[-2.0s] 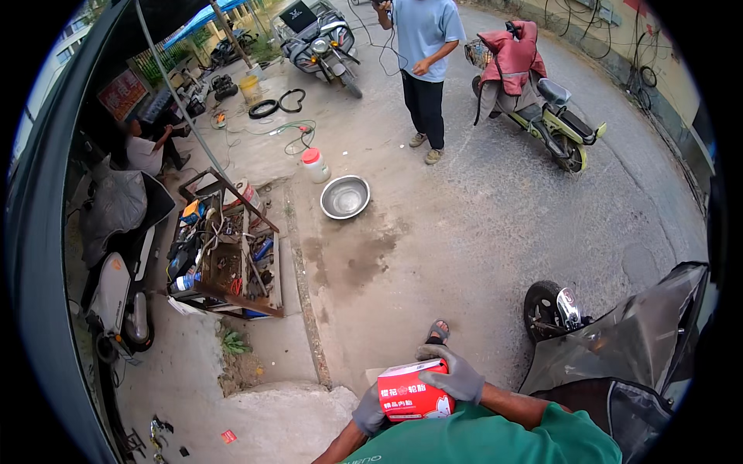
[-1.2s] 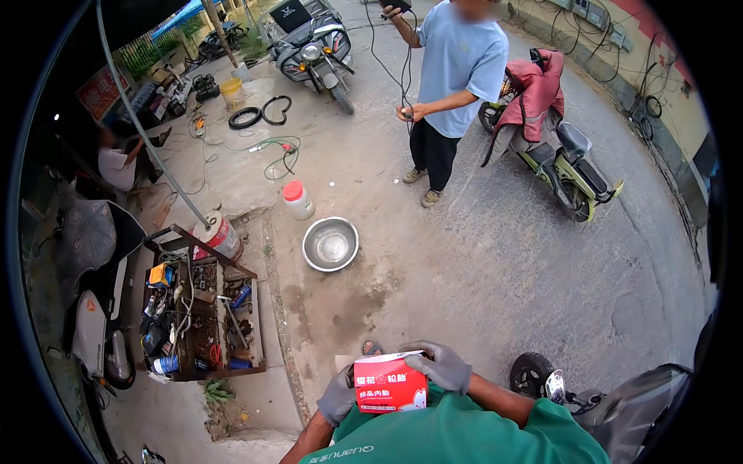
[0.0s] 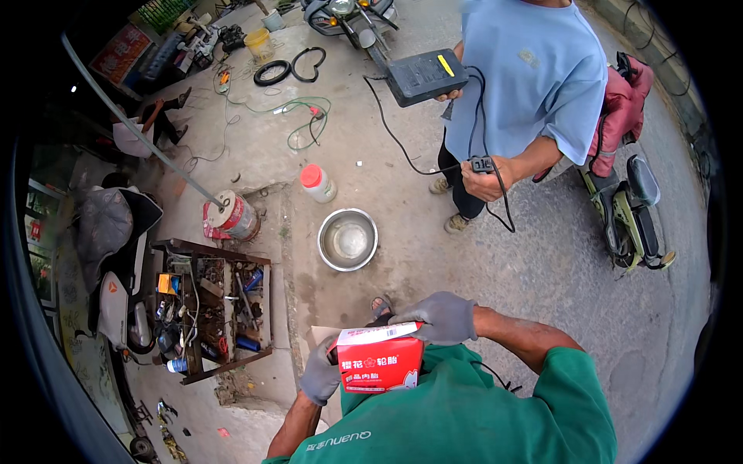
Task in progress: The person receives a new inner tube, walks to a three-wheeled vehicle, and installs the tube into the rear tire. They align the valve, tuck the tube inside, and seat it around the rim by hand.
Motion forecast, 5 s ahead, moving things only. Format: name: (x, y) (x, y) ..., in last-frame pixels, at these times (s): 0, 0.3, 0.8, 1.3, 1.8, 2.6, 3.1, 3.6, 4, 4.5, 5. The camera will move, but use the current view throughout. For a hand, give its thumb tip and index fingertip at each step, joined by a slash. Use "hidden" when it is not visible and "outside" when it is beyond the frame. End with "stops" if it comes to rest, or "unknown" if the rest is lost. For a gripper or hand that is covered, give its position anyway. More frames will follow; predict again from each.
red and white cardboard box: (380, 360) (380, 322) (338, 244) (332, 227) (330, 230) (328, 233) (318, 233) (292, 216) (324, 206) (356, 207) (342, 203)
black rubber inner tube: (333, 351) (323, 316) (289, 234) (281, 228) (280, 227) (277, 230) (265, 223) (239, 214) (273, 218) (263, 226) (251, 249)
left hand: (363, 364)/(354, 334) (335, 325)/(336, 303) (298, 244)/(300, 228) (294, 233)/(296, 226) (290, 231)/(293, 229) (288, 235)/(285, 229) (273, 227)/(264, 220) (246, 219)/(240, 208) (282, 220)/(271, 211) (234, 227)/(232, 220) (235, 240)/(237, 225)
right hand: (411, 334)/(394, 322) (423, 300)/(410, 292) (380, 228)/(372, 214) (365, 198)/(363, 194) (365, 203)/(365, 200) (365, 214)/(361, 204) (358, 226)/(349, 226) (351, 218)/(340, 219) (341, 211)/(345, 208) (368, 199)/(366, 201) (349, 212)/(360, 228)

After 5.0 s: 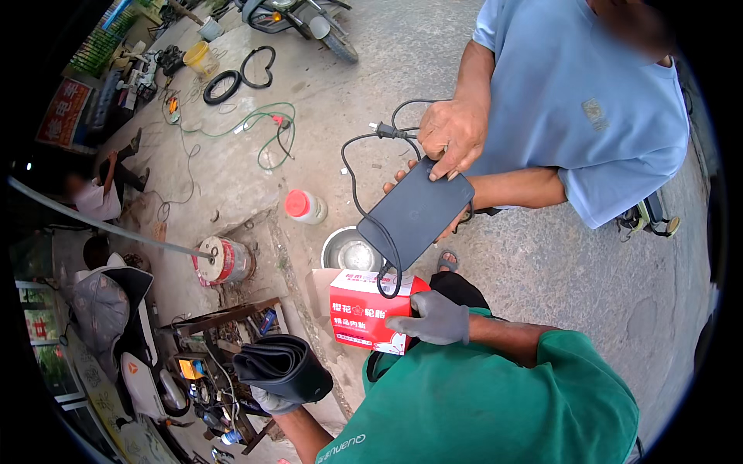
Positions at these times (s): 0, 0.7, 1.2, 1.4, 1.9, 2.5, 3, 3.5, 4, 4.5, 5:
red and white cardboard box: (371, 311) (354, 303) (330, 278) (326, 280) (370, 277) (338, 298) (347, 331) (356, 330) (317, 346) (304, 321) (304, 321)
black rubber inner tube: (282, 368) (334, 344) (358, 303) (350, 300) (354, 303) (382, 307) (454, 259) (433, 284) (465, 262) (351, 299) (339, 332)
left hand: (263, 366)/(255, 344) (317, 355)/(314, 324) (288, 320)/(282, 301) (313, 316)/(300, 291) (328, 314)/(329, 286) (360, 337)/(343, 306) (353, 349)/(324, 319) (333, 352)/(343, 349) (308, 380)/(315, 377) (304, 359)/(309, 340) (299, 326)/(296, 304)
right hand: (387, 330)/(397, 328) (369, 321)/(364, 315) (378, 278)/(359, 274) (367, 279)/(352, 272) (392, 283)/(376, 273) (386, 243)/(362, 278) (479, 135)/(472, 147) (400, 227)/(391, 243) (475, 138)/(465, 153) (364, 267)/(337, 283) (356, 314)/(344, 317)

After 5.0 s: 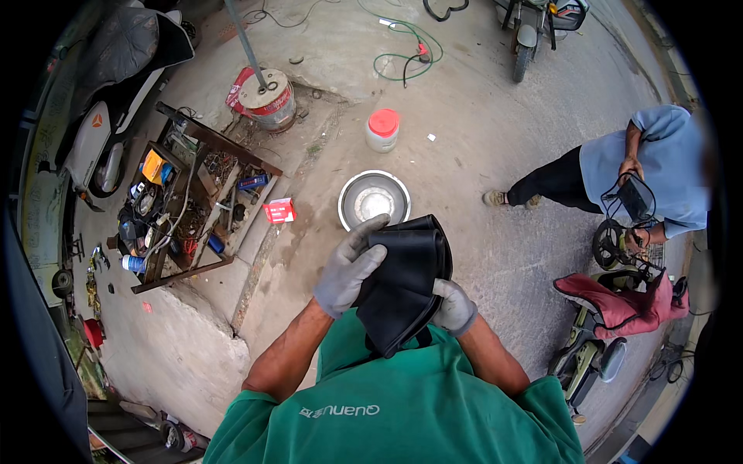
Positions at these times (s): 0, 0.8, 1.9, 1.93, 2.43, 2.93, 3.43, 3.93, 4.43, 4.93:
black rubber inner tube: (402, 282) (433, 246) (407, 248) (407, 249) (438, 249) (469, 217) (558, 171) (572, 121) (603, 74) (610, 56)
left hand: (385, 248)/(385, 220) (415, 288)/(405, 236) (355, 272)/(372, 196) (354, 273)/(371, 199) (329, 208)/(374, 198) (463, 165)/(477, 166) (486, 118)/(493, 120) (488, 88)/(496, 95) (445, 95)/(444, 104) (500, 74)/(497, 82)
right hand: (427, 279)/(405, 269) (454, 260)/(453, 225) (483, 249)/(503, 223) (485, 245)/(511, 219) (507, 263)/(504, 247) (497, 277)/(487, 275) (603, 212)/(595, 191) (628, 137)/(611, 121) (617, 84)/(602, 75) (625, 71)/(614, 64)

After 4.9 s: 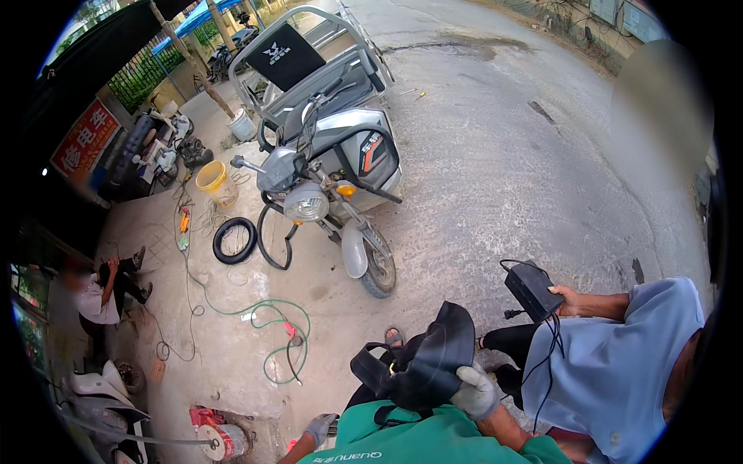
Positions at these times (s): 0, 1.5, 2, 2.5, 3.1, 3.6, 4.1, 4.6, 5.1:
black rubber inner tube: (420, 362) (525, 120) (534, 105) (518, 57) (500, 35) (475, 28) (455, 15) (438, 15) (411, 11)
left hand: (334, 415)/(338, 417) (411, 226)/(410, 235) (434, 137)/(432, 144) (450, 153)/(451, 161) (442, 113)/(443, 119) (468, 36)/(470, 41) (463, 25)/(448, 23) (434, 13)/(437, 18) (406, 13)/(407, 16)
right hand: (461, 373)/(441, 353) (553, 135)/(538, 135) (544, 115)/(546, 113) (530, 68)/(525, 68) (507, 41)/(502, 42) (480, 28)/(473, 34) (458, 17)/(452, 21) (443, 24)/(440, 25) (430, 29)/(427, 32)

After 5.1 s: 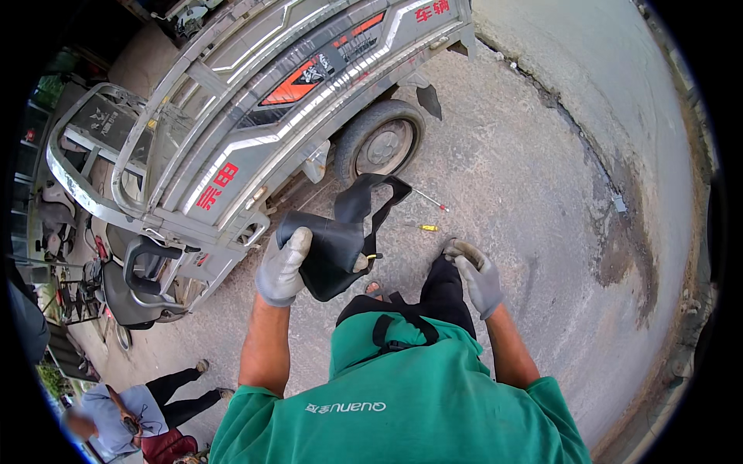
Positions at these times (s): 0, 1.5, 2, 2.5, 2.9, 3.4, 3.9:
black rubber inner tube: (337, 238) (383, 206) (410, 205) (402, 205) stops
dusty tricycle rear tire: (381, 144) (381, 144) (371, 143) stops
left hand: (303, 228)/(322, 223) (385, 221)/(386, 213) (412, 215)/(411, 223) (335, 190)/(326, 184) (338, 193)/(330, 185) stops
right hand: (458, 259)/(454, 244) (425, 132)/(413, 114) (380, 122)/(372, 97) (394, 119)/(396, 95) (396, 117)/(397, 93) (394, 118)/(396, 93) (409, 148)/(414, 134)

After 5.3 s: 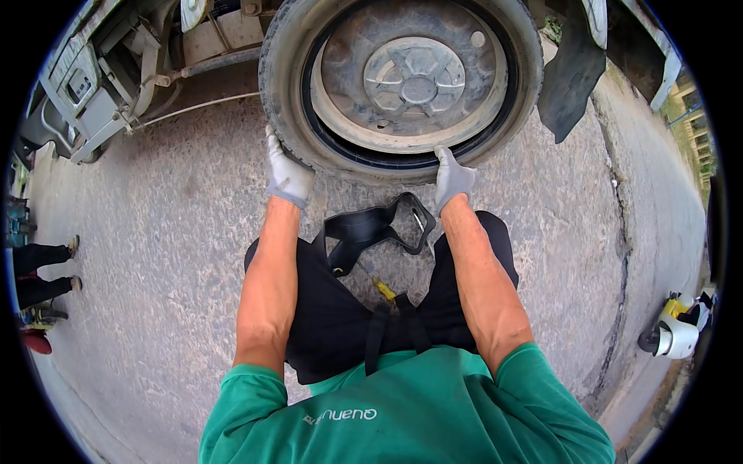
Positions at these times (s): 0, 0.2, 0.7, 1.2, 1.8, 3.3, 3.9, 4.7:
black rubber inner tube: (371, 230) (371, 230) (371, 230) (371, 230) (373, 234) (376, 249) (377, 258) (380, 266)
left hand: (270, 126)/(294, 110) (285, 129)/(310, 118) (285, 135)/(309, 123) (337, 191)/(326, 186) (344, 223)/(347, 223) (377, 218)/(380, 210) (386, 229)/(386, 226) (388, 239)/(395, 225)
right hand: (438, 148)/(454, 149) (436, 160)/(449, 158) (435, 162)/(447, 162) (430, 153)/(445, 150) (379, 256)/(376, 224) (404, 244)/(386, 234) (405, 255)/(385, 240) (401, 257)/(385, 244)

